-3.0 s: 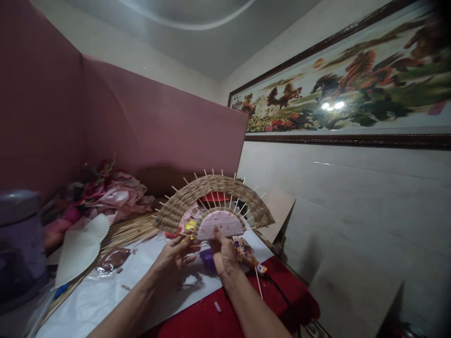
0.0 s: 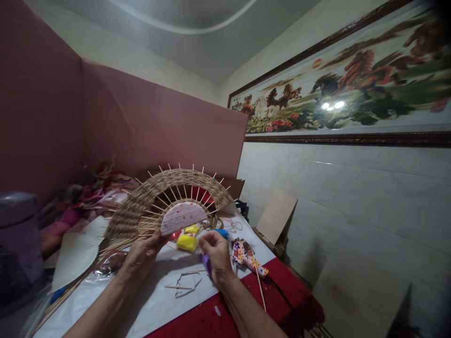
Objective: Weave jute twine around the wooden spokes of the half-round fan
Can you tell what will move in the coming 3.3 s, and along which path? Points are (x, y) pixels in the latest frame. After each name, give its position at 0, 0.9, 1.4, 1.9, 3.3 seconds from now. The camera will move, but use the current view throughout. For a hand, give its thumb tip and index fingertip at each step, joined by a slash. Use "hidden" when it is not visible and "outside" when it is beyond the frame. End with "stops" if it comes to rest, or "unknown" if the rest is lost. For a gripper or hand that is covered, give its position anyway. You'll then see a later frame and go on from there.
half-round woven fan: (176, 197) (177, 196) (179, 194) (184, 198) (191, 203)
right hand: (198, 238)/(204, 240) (202, 234)/(202, 233) (210, 229)/(209, 234) (228, 224)/(223, 227) (250, 222)/(244, 230)

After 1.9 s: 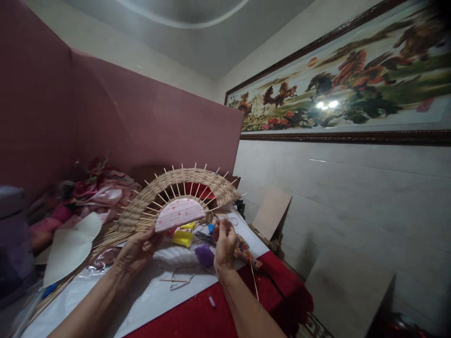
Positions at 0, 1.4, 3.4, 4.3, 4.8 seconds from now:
half-round woven fan: (179, 193) (186, 198) (202, 200) stops
left hand: (157, 231)/(158, 221) (160, 231)/(164, 219) (154, 217)/(154, 215) (160, 220)/(157, 221) (142, 215)/(143, 209)
right hand: (223, 218)/(218, 222) (244, 217)/(239, 224) (208, 223)/(211, 219) unknown

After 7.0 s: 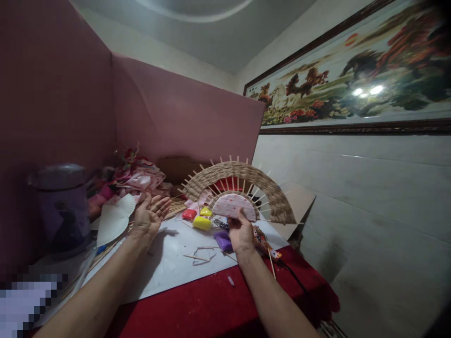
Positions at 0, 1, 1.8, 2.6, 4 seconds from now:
half-round woven fan: (236, 189) (230, 183) (199, 180) (189, 179) (182, 179)
long wooden skewer: (271, 262) (271, 262) (271, 262) (245, 268) hidden
right hand: (237, 207)/(240, 207) (236, 202)/(237, 204) (207, 217)/(212, 218) (264, 253)/(266, 259) (264, 252)/(266, 242)

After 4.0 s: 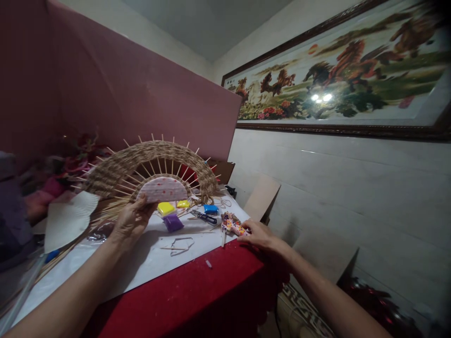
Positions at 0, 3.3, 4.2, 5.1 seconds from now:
half-round woven fan: (156, 172) (186, 184) (179, 176) (179, 176)
floral-patterned glue gun: (236, 226) (247, 224) stops
left hand: (147, 198)/(147, 192) (163, 194)/(171, 193) (170, 202)/(172, 195) (162, 204)/(164, 198)
right hand: (238, 236)/(240, 228) (198, 200)/(198, 188) (183, 209)/(177, 199) (189, 198)/(187, 200)

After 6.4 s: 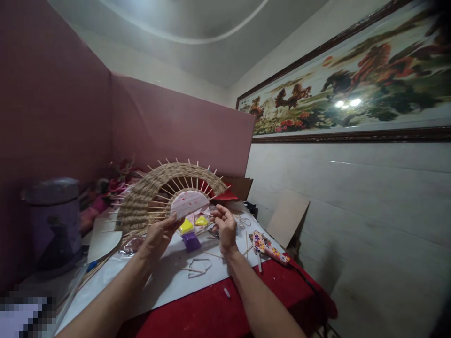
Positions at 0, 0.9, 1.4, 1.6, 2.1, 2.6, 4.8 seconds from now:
half-round woven fan: (176, 191) (170, 190) (171, 190) (168, 184) (160, 154) (158, 146) (139, 137)
left hand: (177, 216)/(180, 207) (172, 215)/(174, 204) (173, 216)/(176, 206) (170, 209)/(170, 198) (171, 180)/(164, 166) (170, 172)/(169, 166) (155, 165)/(146, 155)
right hand: (216, 218)/(217, 206) (209, 218)/(210, 215) (206, 220)/(207, 215) (206, 219)/(208, 215) (206, 209)/(203, 212) (193, 195)/(194, 195) (212, 164)/(214, 165)

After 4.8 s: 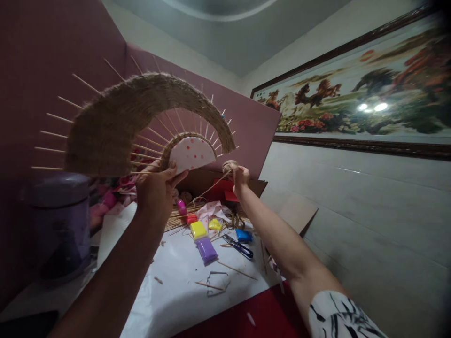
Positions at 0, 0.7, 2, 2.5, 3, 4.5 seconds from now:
ball of jute twine: (230, 170) (269, 160) (203, 270) (207, 268) stops
purple clay packet: (206, 250) (206, 250) (206, 250) (222, 237) (224, 226) (189, 211)
left hand: (181, 166)/(171, 152) (178, 164)/(170, 158) (177, 164)/(169, 161) (179, 166)/(170, 162) (182, 166)/(172, 155) (183, 168)/(174, 164)
right hand: (232, 164)/(234, 165) (285, 153)/(277, 153) (205, 272)/(209, 261) (223, 240)/(224, 232) (226, 234)/(226, 226) (193, 236)/(200, 224)

